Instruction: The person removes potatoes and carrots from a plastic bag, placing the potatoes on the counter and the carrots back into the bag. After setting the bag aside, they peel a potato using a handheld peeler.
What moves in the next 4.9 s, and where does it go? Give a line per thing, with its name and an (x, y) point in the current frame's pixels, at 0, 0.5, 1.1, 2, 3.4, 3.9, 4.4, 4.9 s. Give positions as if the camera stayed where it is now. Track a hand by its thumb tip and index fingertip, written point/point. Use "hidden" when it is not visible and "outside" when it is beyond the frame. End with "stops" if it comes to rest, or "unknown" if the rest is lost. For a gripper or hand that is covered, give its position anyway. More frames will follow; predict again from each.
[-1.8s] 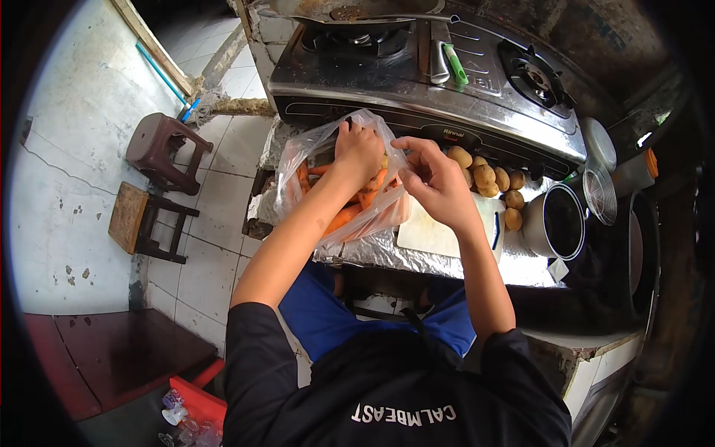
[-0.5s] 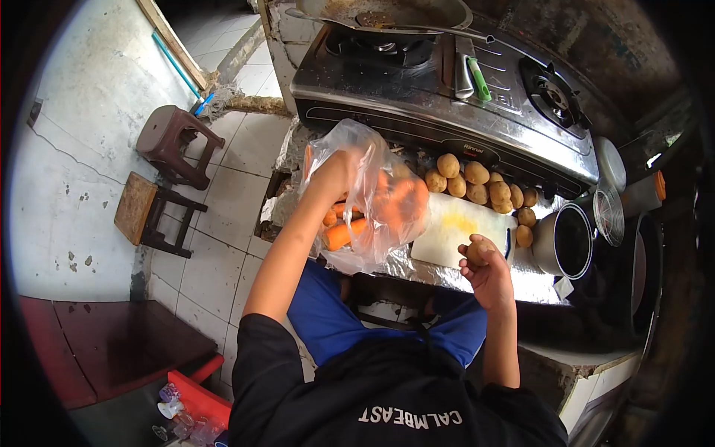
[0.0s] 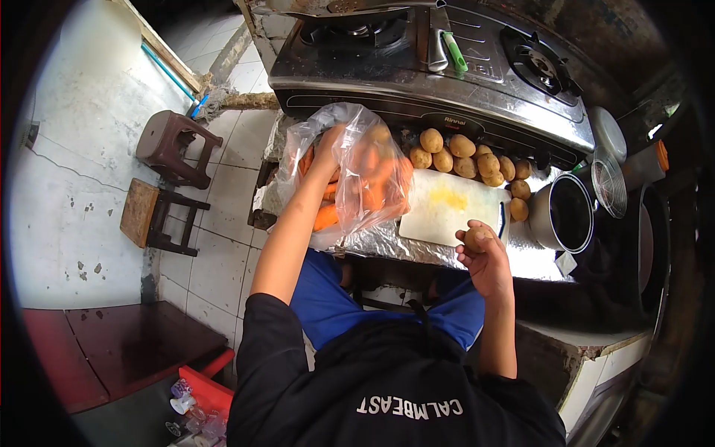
small brown potato: (477, 238) (484, 249) (491, 254) (455, 264) (443, 239) (445, 245) (466, 247) (493, 244)
smooth oval potato: hidden hidden hidden (325, 206) (467, 260) (469, 266) (480, 270) (503, 266)
round blemished potato: hidden hidden hidden (301, 222) (438, 263) (439, 267) (456, 271) (480, 266)
left hand: (355, 132)/(361, 134) (378, 135)/(374, 130) (388, 136)/(384, 131) (341, 220)/(327, 202) (384, 172)/(391, 169) (381, 153)/(386, 147) (368, 168)/(373, 162) (321, 170)/(323, 163)
right hand: (480, 235)/(470, 223) (487, 245)/(477, 232) (495, 248)/(486, 236) (467, 251)/(447, 246) (483, 233)/(453, 222) (491, 237)/(455, 225) (501, 246)/(472, 233) (521, 245)/(497, 230)

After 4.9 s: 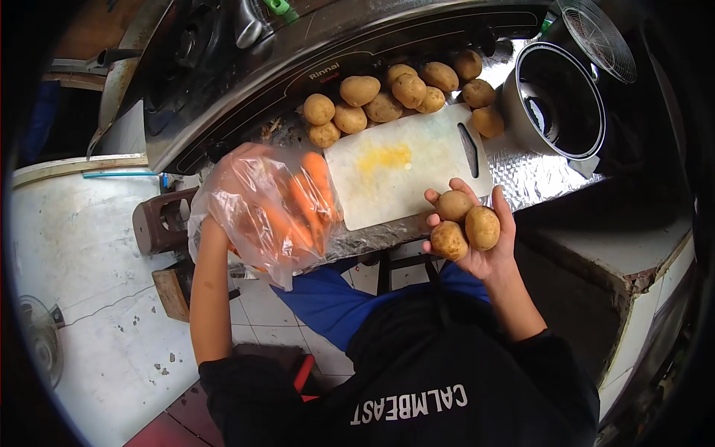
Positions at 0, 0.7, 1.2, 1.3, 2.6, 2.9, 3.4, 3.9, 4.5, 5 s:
small brown potato: (454, 206) (423, 232) (361, 283) (340, 329) (427, 271) (531, 237) (540, 165) (535, 153) stops
smooth oval potato: (481, 228) (452, 249) (393, 301) (372, 339) (456, 284) (545, 257) (558, 187) (554, 172) stops
round blemished potato: (448, 240) (422, 259) (377, 310) (367, 348) (429, 291) (515, 251) (525, 184) (521, 179) stops
yellow-brown potato: hidden hidden hidden hidden (247, 319) (439, 243) (484, 190) (513, 150) stops
left hand: (252, 199)/(252, 189) (283, 244)/(272, 232) (248, 236)/(223, 220) (237, 240)/(220, 219) (243, 325)/(232, 312) (472, 260)/(461, 237) (517, 182)/(535, 161) (510, 189)/(536, 159) (515, 206)/(533, 177) (244, 361)/(224, 358)
right hand: (500, 185)/(455, 180) (464, 207)/(420, 210) (382, 269)/(345, 274) (352, 310)/(320, 322) (462, 253)/(427, 260) (568, 236)/(542, 225) (550, 184)/(571, 175) (550, 177)/(571, 167) (549, 183)/(579, 174) (348, 327)/(347, 301)

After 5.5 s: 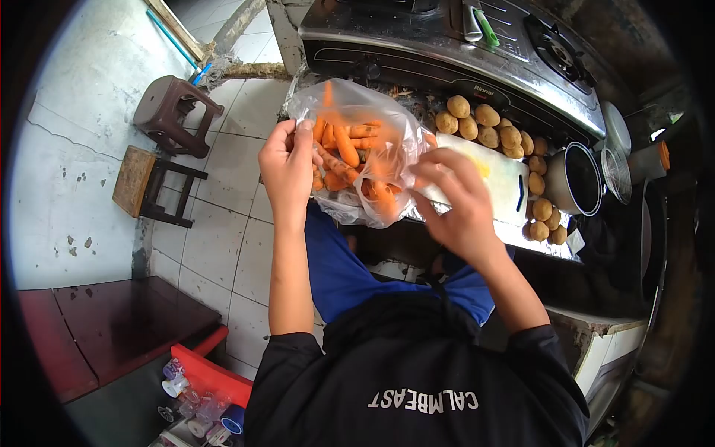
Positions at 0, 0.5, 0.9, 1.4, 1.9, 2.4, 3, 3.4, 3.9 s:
clear plastic bag of carrots: (357, 154) (369, 151) (379, 150) (374, 151) (371, 142) (366, 140) (307, 240) outside outside
left hand: (309, 125)/(313, 124) (321, 120)/(327, 107) (329, 118)/(343, 100) (278, 153)/(291, 119) (277, 144)/(291, 112) (300, 138)/(309, 111) (155, 243)/(160, 236) (156, 425)/(152, 413) outside
right hand: (413, 192)/(417, 172) (458, 147)/(463, 130) (459, 167)/(467, 162) (497, 199)/(496, 191) (463, 191)/(446, 169) (433, 180)/(426, 164) (106, 62)/(124, 44) (137, 375)/(98, 329) (210, 194)/(197, 168)

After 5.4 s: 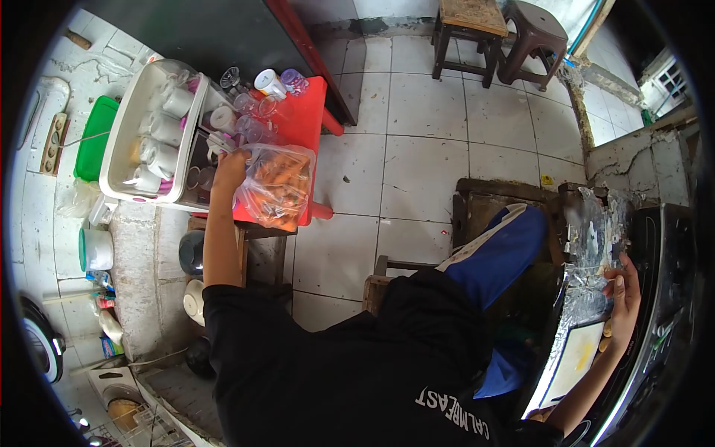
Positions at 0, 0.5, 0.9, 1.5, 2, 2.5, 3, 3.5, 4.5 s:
clear plastic bag of carrots: (275, 187) (443, 223) stops
green vegetable peeler: (657, 345) (657, 345) (657, 345) (657, 345) (667, 344) (668, 336) (655, 379) (586, 446) (528, 378)
oval golden potato: (620, 335) (620, 335) (620, 335) (620, 335) (620, 335) (620, 335) (620, 335) (620, 335) (545, 371)
left hand: (240, 163)/(247, 158) (373, 167)/(389, 143) (584, 328)/(579, 346) (593, 338)/(588, 351) (576, 313)/(577, 311) (567, 292)/(567, 285) (574, 329)/(575, 324) (616, 346)/(628, 323) (555, 367)/(546, 379)
right hand: (620, 276)/(622, 255) (581, 329)/(589, 311) (565, 354)/(591, 348) (555, 348)/(585, 337) (667, 348)/(665, 356) (662, 347)/(662, 347) (651, 389)/(650, 389) outside/(584, 446) (524, 394)/(537, 392)

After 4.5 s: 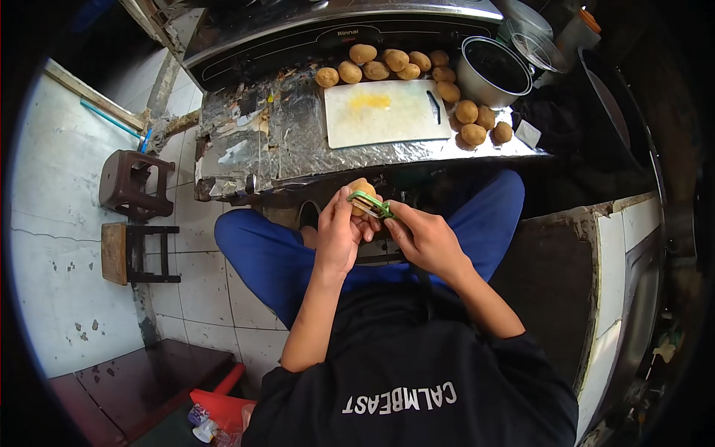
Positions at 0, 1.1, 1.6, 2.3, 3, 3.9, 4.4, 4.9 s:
green vegetable peeler: (380, 209) (280, 93) (263, 109) (279, 92) (265, 106) (289, 88) (290, 90) (264, 113)
oval golden potato: (359, 196) (265, 126) (271, 127) (266, 125) (267, 127) (276, 127) (269, 126) (273, 136)
left hand: (343, 191)/(370, 189) (245, 126)/(269, 120) (253, 123)/(274, 119) (244, 123)/(270, 116) (248, 122)/(271, 119) (258, 118)/(282, 118) (248, 122)/(280, 113) (250, 129)/(279, 125)
right hand: (388, 226)/(385, 202) (294, 113)/(301, 114) (281, 123)/(290, 119) (293, 107)/(303, 110) (282, 123)/(293, 124) (276, 114)/(282, 117) (290, 114)/(303, 104) (276, 128)/(293, 131)

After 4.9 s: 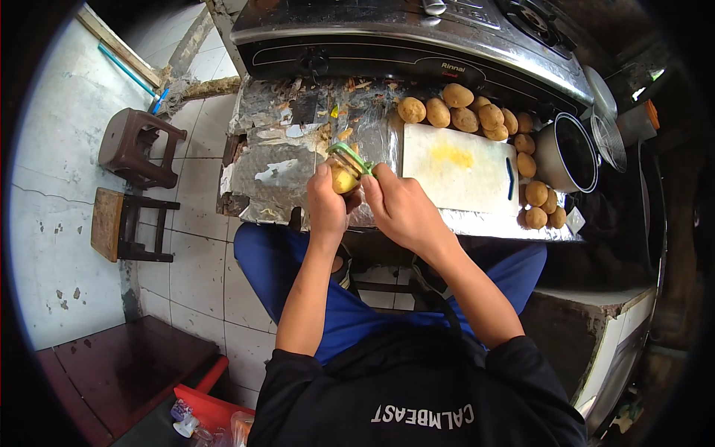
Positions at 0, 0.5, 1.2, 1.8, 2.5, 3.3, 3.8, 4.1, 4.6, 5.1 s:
green vegetable peeler: (361, 167) (386, 144) (377, 152) (388, 154) (358, 189) (389, 147) (392, 145) (388, 156) (387, 159) (425, 154)
oval golden potato: (343, 177) (340, 171) (331, 169) (360, 167) (346, 176) (343, 176) (344, 177) (338, 174) (309, 168) (304, 169)
left hand: (316, 160)/(353, 163) (305, 155)/(350, 158) (306, 157)/(338, 156) (359, 181)/(367, 150) (322, 163)/(352, 160) (325, 166)/(359, 169) (332, 166)/(362, 164) (325, 166)/(355, 164) (292, 162)/(322, 156) (278, 162)/(314, 158)
right hand: (363, 183)/(379, 188) (387, 156)/(394, 172) (377, 164)/(385, 176) (388, 170)/(394, 180) (364, 205)/(380, 201) (388, 163)/(402, 169) (388, 161)/(401, 168) (386, 175)/(399, 180) (391, 176)/(399, 159) (427, 176)/(434, 154)

